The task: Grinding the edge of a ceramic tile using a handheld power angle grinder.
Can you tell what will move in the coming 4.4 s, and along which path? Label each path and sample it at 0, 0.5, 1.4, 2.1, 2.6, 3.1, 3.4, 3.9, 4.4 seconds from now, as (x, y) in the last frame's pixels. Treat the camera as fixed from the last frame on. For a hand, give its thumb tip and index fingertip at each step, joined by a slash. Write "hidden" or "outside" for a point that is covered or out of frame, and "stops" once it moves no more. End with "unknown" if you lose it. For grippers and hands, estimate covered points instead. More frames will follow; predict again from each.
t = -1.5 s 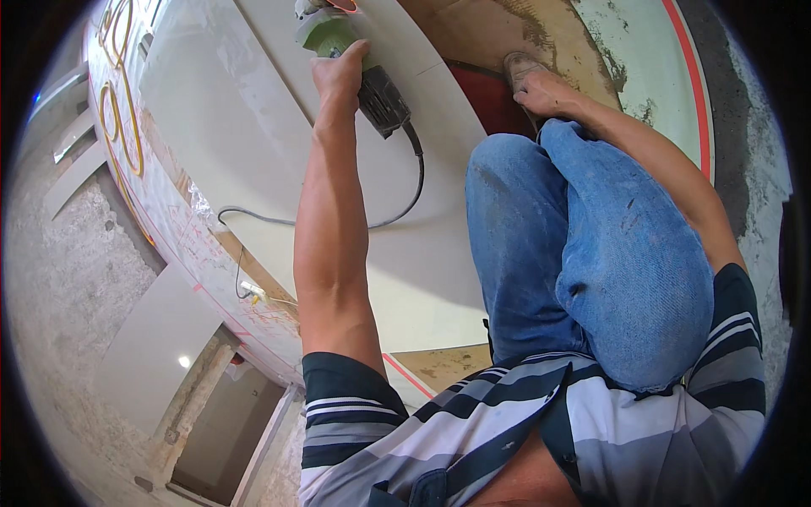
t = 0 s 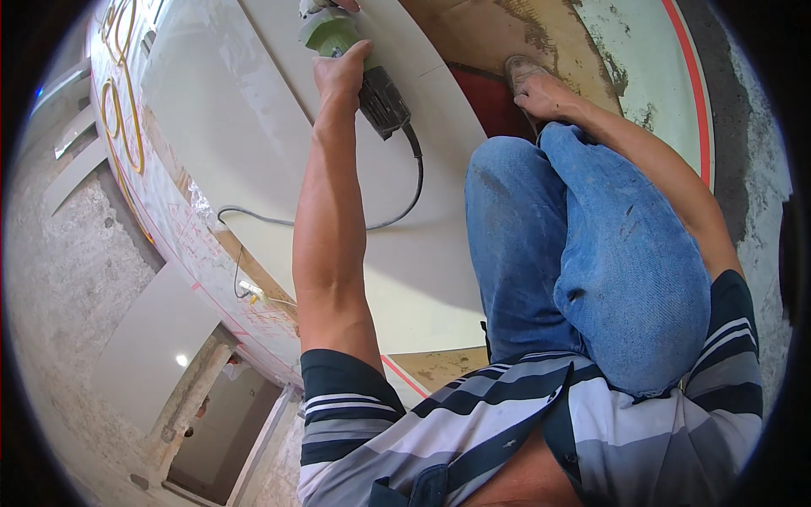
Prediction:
green corded angle grinder: (354, 58) (355, 67) (366, 64) (370, 67) (373, 65) (370, 73) (369, 74) (372, 77) (377, 82)
left hand: (367, 44)/(354, 51) (373, 49)/(358, 54) (383, 54)/(348, 66) (388, 59)/(351, 70) (390, 60)/(357, 70) (386, 63)/(357, 72) (386, 65)/(356, 74) (389, 68)/(356, 76) (391, 72)/(359, 79)

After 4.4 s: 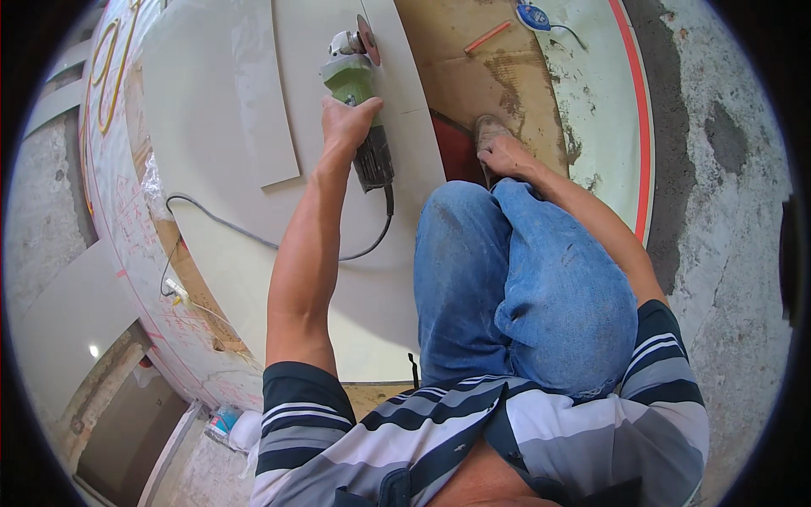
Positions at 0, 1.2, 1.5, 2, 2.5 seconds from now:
green corded angle grinder: (360, 109) (364, 117) (363, 112) (364, 117) (313, 134)
left hand: (377, 103)/(344, 102) (384, 114)/(349, 111) (382, 112)/(346, 110) (382, 114)/(346, 111) (340, 134)/(312, 120)
right hand: (480, 154)/(486, 156) (481, 154)/(487, 155) (479, 153)/(484, 155) (479, 153)/(486, 154) (495, 149)/(503, 148)

